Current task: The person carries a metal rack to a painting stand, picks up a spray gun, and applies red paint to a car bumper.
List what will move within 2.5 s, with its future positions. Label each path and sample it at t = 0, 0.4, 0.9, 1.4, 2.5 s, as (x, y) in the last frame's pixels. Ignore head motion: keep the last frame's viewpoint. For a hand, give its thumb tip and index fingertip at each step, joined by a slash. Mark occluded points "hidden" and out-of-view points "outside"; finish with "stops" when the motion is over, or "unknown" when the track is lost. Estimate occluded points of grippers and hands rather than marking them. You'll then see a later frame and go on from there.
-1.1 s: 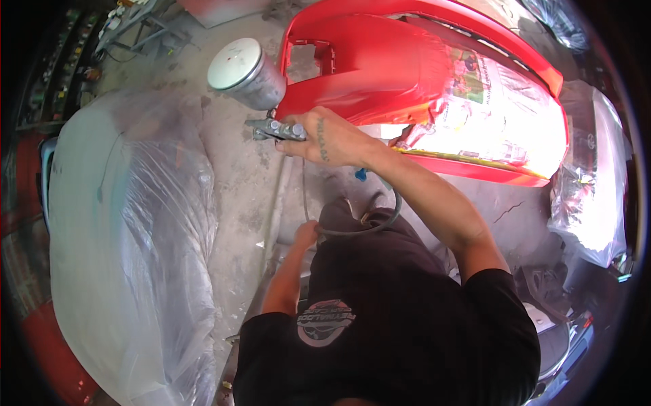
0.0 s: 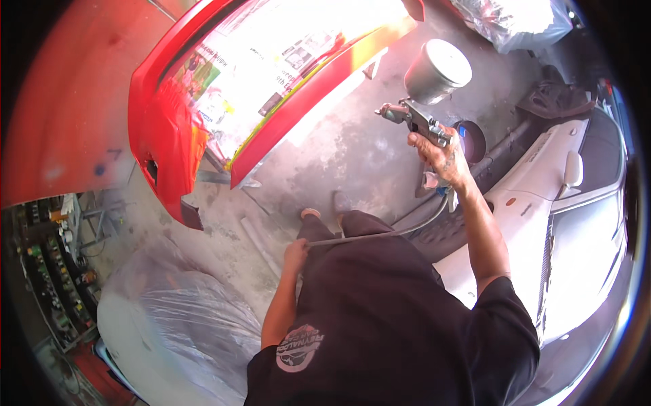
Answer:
left hand: (309, 247)/(307, 244) (309, 239)/(306, 236) (306, 253)/(303, 250) (322, 245)/(319, 241) (320, 248)/(314, 248)
right hand: (409, 136)/(415, 139) (445, 88)/(445, 99) (384, 171)/(388, 163) (441, 110)/(442, 118) (437, 118)/(437, 113)

